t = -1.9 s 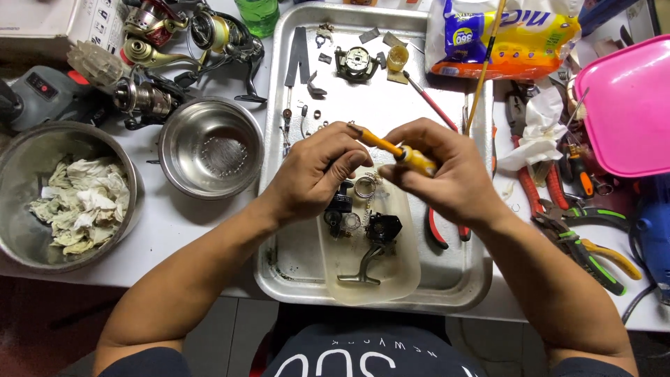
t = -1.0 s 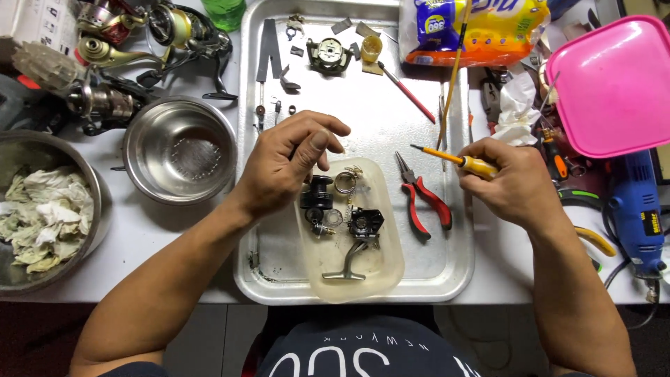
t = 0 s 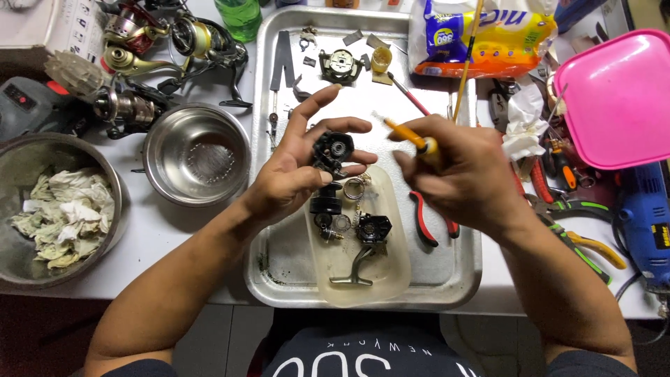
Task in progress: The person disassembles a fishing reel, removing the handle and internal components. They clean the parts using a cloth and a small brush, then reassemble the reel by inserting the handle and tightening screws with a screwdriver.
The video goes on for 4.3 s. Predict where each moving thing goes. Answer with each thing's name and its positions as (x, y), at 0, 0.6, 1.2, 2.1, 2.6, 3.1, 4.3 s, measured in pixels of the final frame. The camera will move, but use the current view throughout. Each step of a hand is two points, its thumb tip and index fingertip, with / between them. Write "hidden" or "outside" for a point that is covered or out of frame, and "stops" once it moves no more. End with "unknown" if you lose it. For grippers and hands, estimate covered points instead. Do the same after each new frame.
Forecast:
yellow screwdriver: (418, 141) (366, 172) (359, 180) (361, 174) (373, 165) (412, 117) (402, 142)
dark reel side cover: (332, 151) (339, 159) (341, 163) (339, 160) (339, 159) (326, 160) (320, 168)
small ring bearing: hidden hidden hidden hidden hidden (370, 155) (353, 166)
left hand: (328, 179)/(335, 92) (345, 191)/(337, 93) (354, 193)/(334, 94) (344, 191)/(333, 94) (338, 191)/(331, 93) (362, 179)/(356, 131) (352, 180)/(360, 154)
right hand: (398, 157)/(398, 137) (361, 173)/(355, 151) (354, 168)/(355, 161) (352, 169)/(355, 153) (357, 171)/(361, 150) (378, 153)/(372, 153) (365, 171)/(367, 169)

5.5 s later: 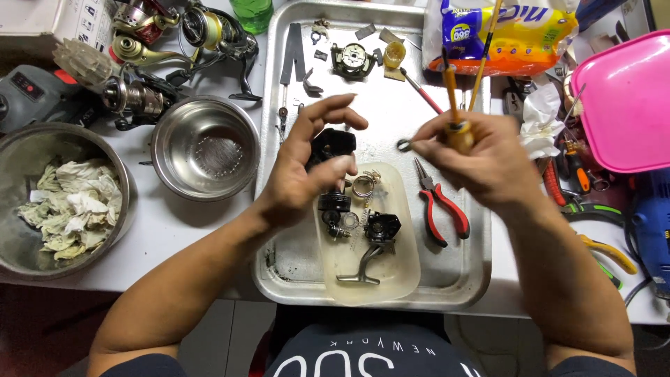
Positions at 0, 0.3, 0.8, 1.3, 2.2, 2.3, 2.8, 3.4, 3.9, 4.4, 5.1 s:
yellow screwdriver: (455, 115) (481, 135) (471, 157) (474, 146) (419, 95) (426, 100) (430, 130) (416, 153) (433, 139) (429, 152) (425, 166)
dark reel side cover: (332, 147) (344, 155) (347, 157) (342, 151) (324, 143) (334, 142) (357, 164) (368, 178) (384, 165) (379, 174) (377, 192)
small ring bearing: (404, 146) (463, 154) (461, 176) (458, 165) (406, 122) stops
left hand: (344, 163)/(350, 100) (339, 188)/(358, 101) (341, 188)/(362, 106) (335, 184)/(358, 101) (313, 117)/(335, 97) (326, 144)/(338, 96) (333, 197)/(366, 104) (345, 203)/(373, 100) (361, 178)/(381, 133) (355, 177)/(382, 137) (348, 201)/(382, 164)
right hand: (418, 148)/(417, 150) (473, 155)/(487, 163) (473, 177)/(485, 182) (468, 165)/(479, 172) (418, 120)/(423, 109) (412, 123)/(421, 108) (412, 149)/(407, 151) (391, 178)/(392, 179) (409, 161)/(412, 171) (406, 171)/(406, 185) (401, 193)/(405, 202)

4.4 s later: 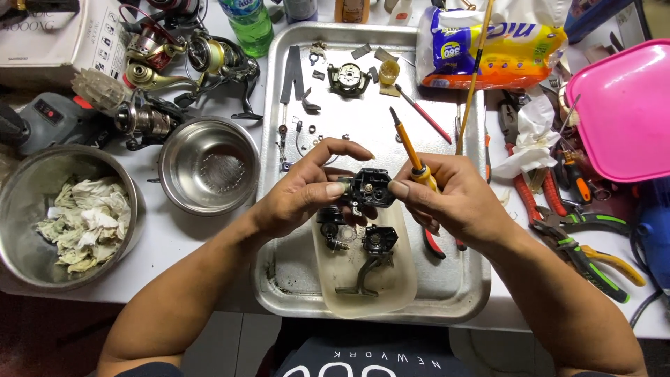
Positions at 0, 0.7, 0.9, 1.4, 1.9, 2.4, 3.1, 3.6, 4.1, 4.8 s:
yellow screwdriver: (417, 165) (412, 179) (410, 180) (420, 144) (420, 148) (418, 147) (411, 148) (424, 137) (420, 126) (468, 108)
dark reel side cover: (368, 187) (366, 205) (364, 207) (376, 173) (372, 175) (370, 172) (367, 166) (356, 149) (342, 145) (378, 137)
left hand: (342, 191)/(371, 152) (337, 214)/(371, 178) (337, 216)/(372, 180) (361, 191)/(381, 159) (354, 181)/(369, 164) (355, 178)/(369, 157) (364, 186)/(363, 137) (340, 148)/(349, 137) (331, 125)/(335, 143) (387, 152)/(381, 128)
right hand: (395, 184)/(395, 197) (390, 206)/(394, 214) (390, 209)/(390, 214) (399, 177)/(386, 158) (394, 194)/(386, 152) (390, 190)/(385, 148) (389, 183)/(384, 143) (401, 159)/(390, 137) (408, 149)/(394, 129) (458, 130)/(445, 105)

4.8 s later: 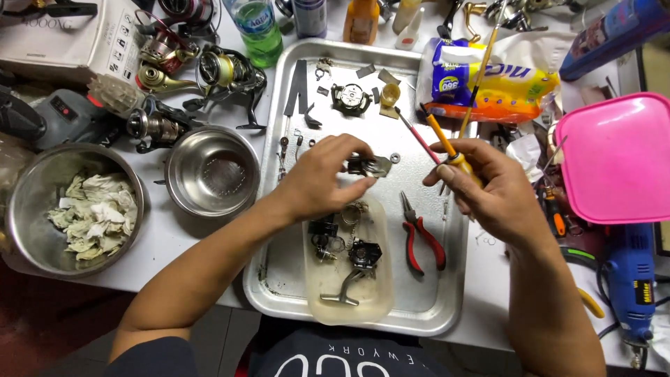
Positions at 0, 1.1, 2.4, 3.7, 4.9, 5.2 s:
yellow screwdriver: (452, 153) (420, 208) (397, 228) stops
dark reel side cover: (370, 167) (368, 180) stops
left hand: (376, 182)/(373, 158) (362, 188)/(374, 166) (348, 199)/(349, 196) (338, 178)/(334, 180) stops
right hand: (441, 171)/(433, 145) (411, 223)/(420, 188) (391, 211)/(401, 177) (487, 156)/(495, 175) (560, 205)/(576, 212) (550, 217)/(567, 218)

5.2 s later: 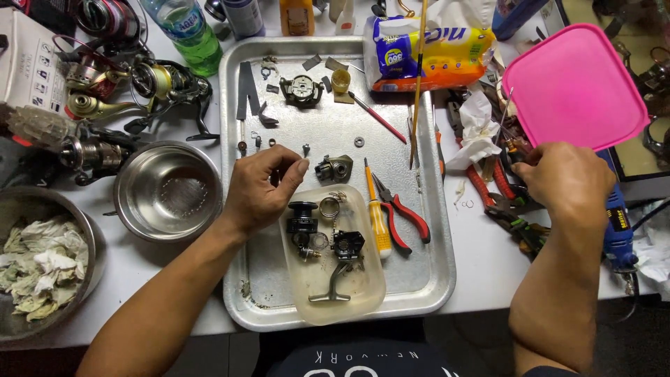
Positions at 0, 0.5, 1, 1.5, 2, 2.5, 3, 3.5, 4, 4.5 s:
black and orange screwdriver: (518, 164) (513, 162) (364, 177) hidden hidden hidden hidden hidden hidden (372, 162)
left hand: (306, 166)/(302, 172) (302, 165)/(302, 170) (316, 187)/(318, 179) (316, 192)/(318, 193) (307, 181)/(306, 186) (310, 182)/(311, 189) (312, 181)/(309, 188) (313, 181)/(310, 188) (321, 193)/(323, 175) (322, 189)/(329, 163)
right hand: (516, 166)/(532, 165) (504, 170)/(523, 159) (368, 193)/(366, 170) (324, 202)/(323, 188) (357, 167)/(350, 159) (389, 110)/(382, 117) (391, 108)/(388, 117) (395, 149)/(409, 150) (391, 156)/(363, 133) (363, 169)/(358, 152)

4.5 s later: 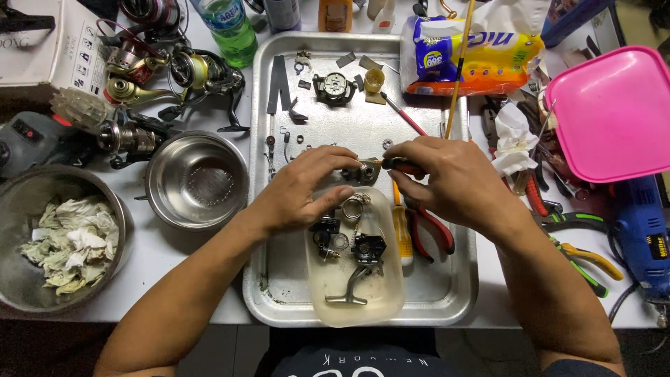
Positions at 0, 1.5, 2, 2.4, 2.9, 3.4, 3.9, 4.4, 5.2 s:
black and orange screwdriver: (403, 167) (383, 164) (376, 166) (377, 164) (377, 162) (377, 159) (376, 159) (378, 163) (371, 164)
large red-handled combination pliers: (530, 188) (530, 188) (530, 188) (529, 181) (529, 177) (582, 126) outside (450, 164) (438, 179)
crumpled white tissue: (515, 140) (515, 140) (515, 140) (515, 140) (516, 140) (499, 130) stops
left hand: (352, 191)/(359, 165) (356, 175)/(366, 162) (371, 177)/(369, 166) (374, 177)/(375, 162) (372, 176)/(373, 160) (372, 173)/(374, 159) (371, 172)/(375, 157) (368, 172)/(373, 162) (368, 174)/(370, 164)
right hand: (394, 173)/(390, 156) (377, 177)/(376, 158) (371, 181)/(378, 148) (507, 185)/(527, 192) (523, 174)/(524, 194) (583, 159)/(572, 174) (656, 186)/(636, 178) (450, 190)/(461, 157) (451, 203)/(438, 154)

